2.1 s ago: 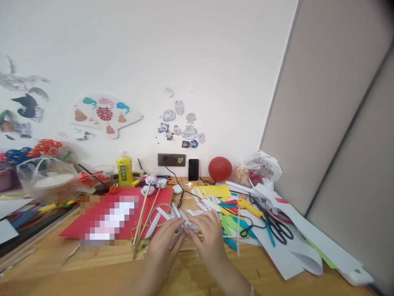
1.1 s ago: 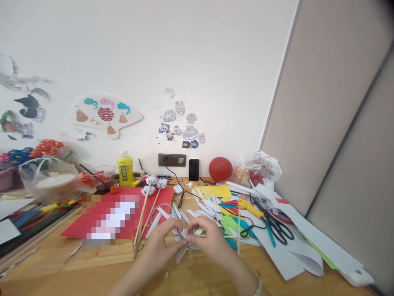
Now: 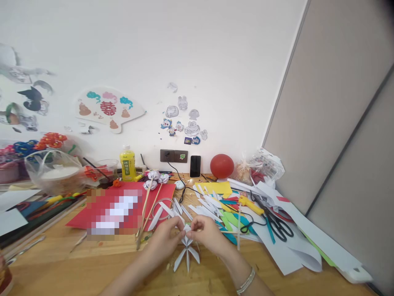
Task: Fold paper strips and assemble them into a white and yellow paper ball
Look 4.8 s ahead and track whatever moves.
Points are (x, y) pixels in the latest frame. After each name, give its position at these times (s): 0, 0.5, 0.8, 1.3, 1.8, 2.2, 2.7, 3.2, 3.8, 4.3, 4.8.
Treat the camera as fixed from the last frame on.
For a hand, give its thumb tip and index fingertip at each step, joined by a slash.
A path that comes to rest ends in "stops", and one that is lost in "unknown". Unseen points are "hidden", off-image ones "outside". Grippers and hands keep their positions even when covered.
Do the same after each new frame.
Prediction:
white folded paper strip cluster: (187, 245) (189, 244) (186, 247) (186, 246) (185, 251) (186, 251) (180, 246) (176, 246) (175, 250) stops
left hand: (184, 231)/(184, 234) (187, 235)/(187, 234) (188, 235)/(187, 237) (184, 235)/(187, 240) (182, 239)/(188, 246) (182, 238)/(186, 243) (187, 224)/(182, 229) (183, 221)/(179, 228) (182, 218)/(180, 229) stops
right hand: (187, 235)/(191, 231) (189, 233)/(190, 229) (188, 240)/(191, 232) (189, 237)/(187, 233) (190, 242)/(185, 236) (191, 242)/(185, 237) (185, 234)/(182, 233) (186, 235)/(184, 233) (186, 237)/(179, 244) (187, 240)/(176, 240) (184, 241)/(175, 240)

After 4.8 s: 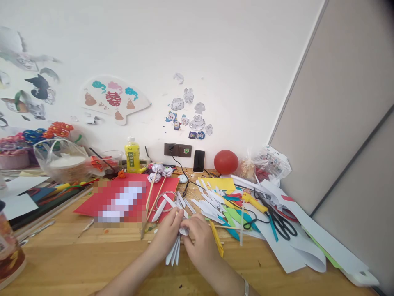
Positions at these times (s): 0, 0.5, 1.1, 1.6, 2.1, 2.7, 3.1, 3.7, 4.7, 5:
white folded paper strip cluster: (178, 240) (176, 244) (178, 239) (178, 243) (178, 243) (186, 227) (187, 220) stops
left hand: (185, 210)/(184, 219) (183, 209)/(182, 220) (180, 208)/(180, 220) (182, 212)/(181, 221) (184, 212)/(185, 219) (189, 214)/(184, 221) (188, 214)/(188, 218) (187, 213)/(186, 218) (185, 218)/(185, 217) (187, 215)/(185, 214)
right hand: (188, 233)/(178, 232) (183, 234)/(175, 234) (188, 229)/(182, 235) (186, 231)/(184, 234) (186, 227)/(183, 229) (194, 221)/(190, 221) (192, 221)/(188, 220) (194, 219)/(187, 224) (197, 226)/(189, 224) (195, 221)/(191, 218)

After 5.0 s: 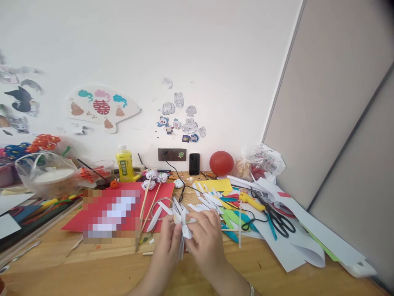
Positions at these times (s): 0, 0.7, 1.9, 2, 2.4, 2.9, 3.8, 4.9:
white folded paper strip cluster: (184, 229) (185, 229) (183, 233) (182, 235) (184, 232) (183, 231) (176, 230) (175, 231)
left hand: (182, 222)/(180, 221) (183, 216)/(183, 214) (185, 221)/(181, 218) (187, 225)/(184, 219) (189, 227)/(189, 223) (187, 226)/(187, 221) (176, 212)/(174, 215) (178, 214)/(176, 216)
right hand: (190, 228)/(186, 225) (191, 222)/(190, 221) (189, 233)/(195, 238) (190, 233)/(194, 239) (189, 227)/(186, 221) (188, 228)/(185, 223) (183, 245)/(180, 219) (179, 238)/(179, 226)

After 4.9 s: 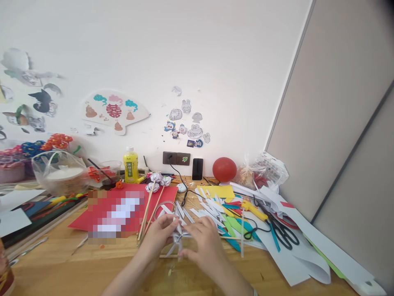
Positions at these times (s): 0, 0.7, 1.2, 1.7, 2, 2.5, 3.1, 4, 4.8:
white folded paper strip cluster: (179, 235) (185, 232) (186, 234) (187, 232) (187, 230) (189, 230) (187, 230) (190, 248) (190, 245)
left hand: (182, 218)/(180, 220) (187, 224)/(183, 219) (189, 228)/(191, 222) (189, 228)/(192, 222) (184, 229)/(187, 226) (188, 229)/(192, 224) (187, 227)/(185, 227) (188, 241)/(187, 240) (188, 237)/(193, 240)
right hand: (182, 242)/(183, 229) (192, 227)/(191, 222) (190, 233)/(187, 225) (194, 230)/(189, 227) (193, 229)/(189, 228) (194, 227)/(192, 227) (193, 229)/(193, 226) (191, 245)/(193, 238) (191, 240)/(191, 239)

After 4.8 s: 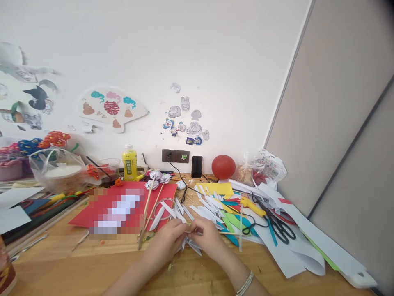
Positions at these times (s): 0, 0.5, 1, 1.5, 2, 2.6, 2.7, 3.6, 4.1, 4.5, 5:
white folded paper strip cluster: (189, 241) (189, 242) (182, 243) (182, 241) (182, 237) (183, 238) (182, 237) (178, 224) (185, 223) (187, 230) (187, 231)
left hand: (187, 233)/(192, 236) (185, 235)/(187, 235) (189, 227)/(184, 232) (188, 221)/(180, 228) (186, 218)/(178, 224) (187, 218)/(180, 225) (187, 217)/(179, 225) (179, 210)/(176, 216) (184, 218)/(187, 220) (190, 225)/(189, 225) (188, 225)/(190, 225)
right hand: (190, 236)/(190, 235) (188, 240)/(190, 234) (184, 238)/(188, 234) (187, 233)/(185, 238) (190, 233)/(182, 238) (191, 234)/(186, 237) (191, 233)/(188, 239) (192, 226)/(188, 212) (196, 221)/(193, 217) (195, 227)/(190, 220) (191, 227)/(189, 224)

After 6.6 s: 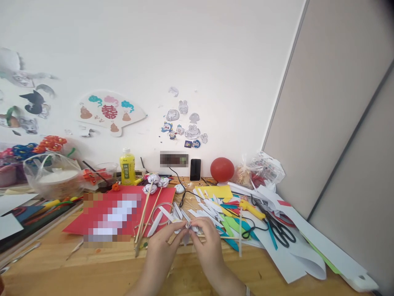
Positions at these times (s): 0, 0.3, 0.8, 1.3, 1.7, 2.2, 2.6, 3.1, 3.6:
white folded paper strip cluster: (188, 230) (187, 231) (185, 249) (181, 254) (181, 258) (178, 252) stops
left hand: (185, 229)/(186, 225) (184, 230)/(185, 229) (188, 236)/(187, 241) (183, 243)/(183, 241) (178, 245)/(180, 245) (186, 229)/(182, 240) (184, 230)/(181, 239) stops
right hand: (193, 230)/(191, 227) (192, 230)/(191, 228) (189, 243)/(193, 237) (185, 244)/(189, 239) (186, 247)/(185, 242) (186, 241)/(183, 237) (187, 241)/(185, 244) (186, 242)/(177, 247) (187, 241)/(178, 243)

